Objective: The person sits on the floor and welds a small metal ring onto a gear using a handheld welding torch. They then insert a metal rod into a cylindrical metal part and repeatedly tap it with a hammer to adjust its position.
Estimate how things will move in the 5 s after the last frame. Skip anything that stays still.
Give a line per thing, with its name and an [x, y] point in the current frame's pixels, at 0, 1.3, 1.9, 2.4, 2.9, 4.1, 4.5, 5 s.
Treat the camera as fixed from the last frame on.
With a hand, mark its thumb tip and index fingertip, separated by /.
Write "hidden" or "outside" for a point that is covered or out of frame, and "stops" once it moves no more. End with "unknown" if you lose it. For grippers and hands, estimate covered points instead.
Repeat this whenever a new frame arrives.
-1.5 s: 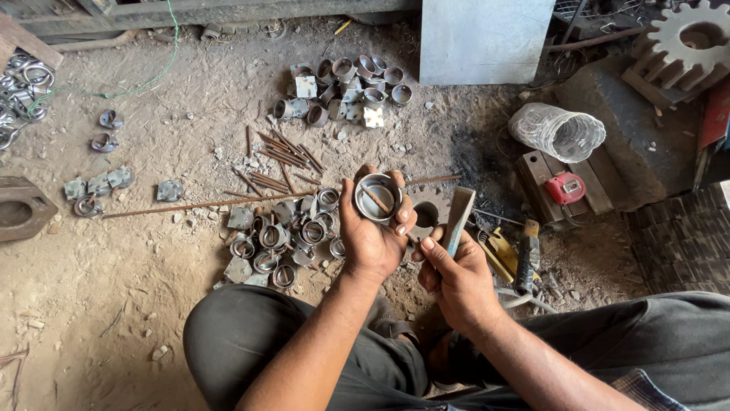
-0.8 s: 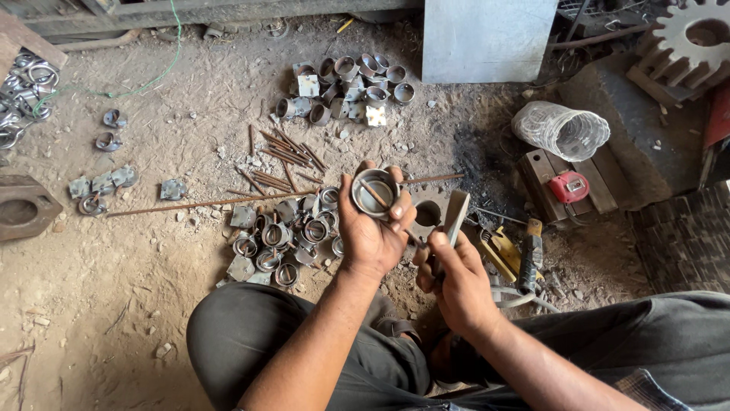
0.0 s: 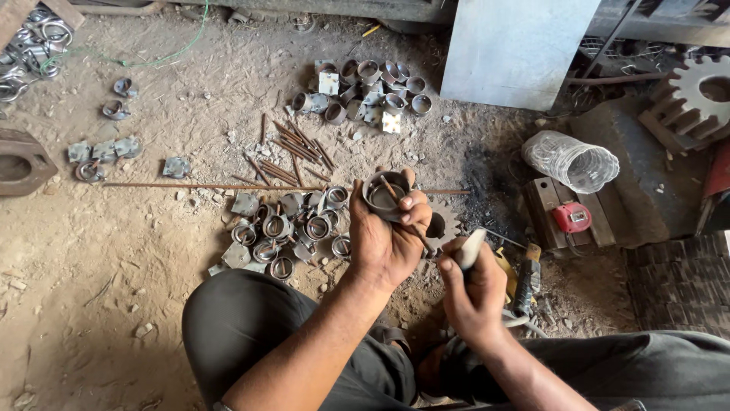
cylindrical metal cup with inner ring: [386, 193] [394, 192] [399, 195] [410, 198] [401, 193] [402, 201] [407, 202] [397, 195]
short rusty metal rod: [408, 217] [415, 218] [426, 224] [438, 230] [430, 224] [423, 227] [424, 228] [421, 223]
flat steel chisel: [469, 251] [499, 275] [459, 271] [472, 272] [477, 266] [478, 261] [482, 263] [474, 259]
left hand: [361, 176]/[386, 170] [365, 171]/[396, 164] [378, 175]/[402, 176] [379, 180]/[412, 173] [367, 176]/[402, 167] [363, 183]/[399, 173] [370, 181]/[407, 173] [365, 178]/[398, 170]
right hand: [441, 257]/[450, 245] [455, 268]/[471, 235] [447, 259]/[449, 244] [461, 266]/[460, 252] [465, 265]/[460, 253] [447, 258]/[436, 259] [451, 257]/[438, 259] [452, 259]/[446, 255]

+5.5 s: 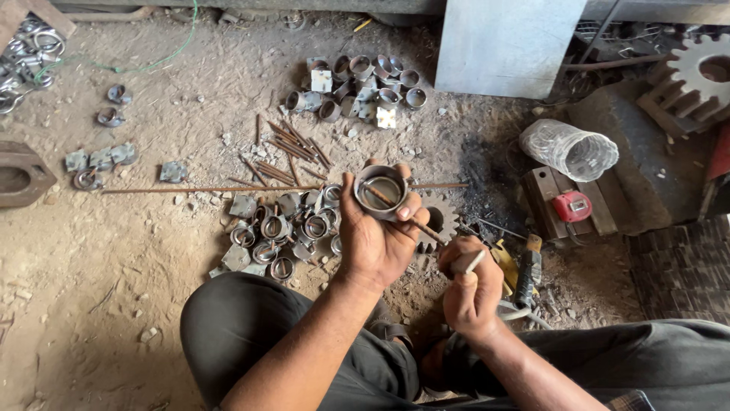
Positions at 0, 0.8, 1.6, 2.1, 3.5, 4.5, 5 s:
cylindrical metal cup with inner ring: [380, 191] [372, 192] [383, 187] [380, 193] [418, 221] [372, 195] [378, 201]
short rusty metal rod: [407, 217] [397, 216] [407, 216] [401, 219] [420, 236] [392, 210] [392, 217]
flat steel chisel: [467, 263] [454, 271] [437, 250] [474, 264] [476, 288] [627, 338] [548, 333]
left hand: [346, 175]/[376, 164] [341, 173]/[377, 169] [352, 176]/[390, 175] [352, 175]/[394, 173] [390, 203]/[422, 192] [340, 174]/[380, 180] [342, 178]/[390, 184]
right hand: [462, 261]/[445, 253] [448, 264]/[444, 248] [444, 266]/[461, 242] [457, 273]/[458, 263] [437, 270]/[440, 294] [535, 262]/[532, 258] [445, 265]/[448, 242]

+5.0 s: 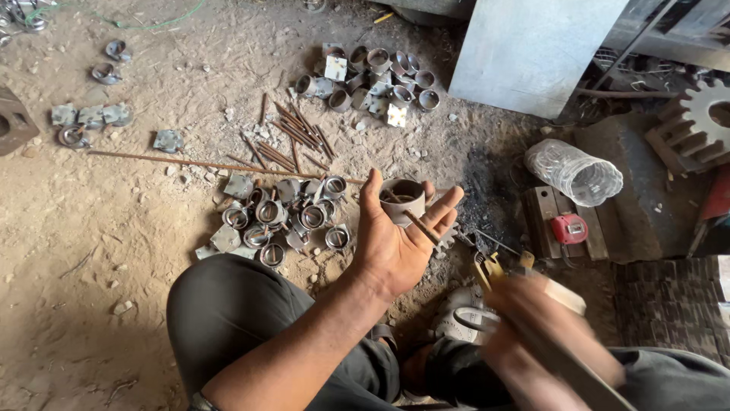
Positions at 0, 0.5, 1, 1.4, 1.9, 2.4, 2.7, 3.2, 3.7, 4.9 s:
cylindrical metal cup with inner ring: [403, 201] [409, 196] [410, 194] [414, 197] [418, 201] [413, 202] [414, 202] [442, 211] [440, 211] [414, 222]
short rusty metal rod: [414, 219] [425, 225] [434, 234] [427, 227] [428, 228] [422, 231] [419, 231] [446, 234] [447, 235] [414, 239]
flat steel chisel: [559, 356] [492, 286] [483, 286] [575, 351] [618, 342] [550, 366] [510, 299] [497, 256] [491, 257] [455, 255]
left hand: [369, 172]/[418, 186] [374, 169]/[416, 179] [379, 172]/[415, 151] [377, 166]/[420, 174] [379, 171]/[419, 179] [375, 174]/[419, 183] [377, 175]/[420, 180] [436, 204]/[445, 166] [449, 211]/[443, 171] [367, 179]/[422, 176]
right hand: [459, 275]/[466, 252] [479, 290]/[480, 271] [469, 290]/[472, 269] [472, 279]/[478, 263] [483, 278]/[489, 262] [495, 309]/[500, 291] [490, 285]/[486, 272] [463, 284]/[470, 274] [455, 275]/[472, 270] [428, 275]/[422, 263]

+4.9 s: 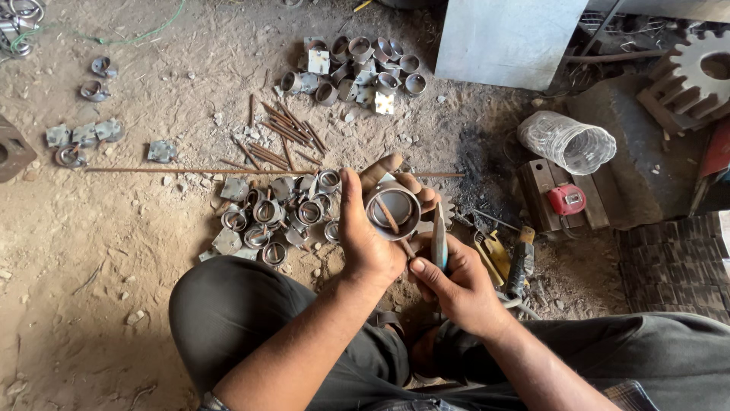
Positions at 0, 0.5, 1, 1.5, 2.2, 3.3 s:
cylindrical metal cup with inner ring: [392, 211] [393, 208] [392, 202] [396, 202] [418, 213] [412, 220]
short rusty metal rod: [396, 228] [396, 229] [396, 229] [393, 213] [408, 252] [406, 261]
flat steel chisel: [439, 240] [428, 238] [426, 234] [430, 233] [453, 231] [440, 245]
left hand: [341, 174]/[397, 165] [351, 167]/[398, 169] [369, 167]/[399, 173] [369, 169]/[400, 171] [400, 179]/[429, 191] [394, 188]/[421, 197]
right hand: [414, 262]/[408, 251] [408, 260]/[417, 251] [406, 258]/[403, 255] [429, 259]/[439, 228] [446, 247]/[457, 219] [430, 258]/[438, 233]

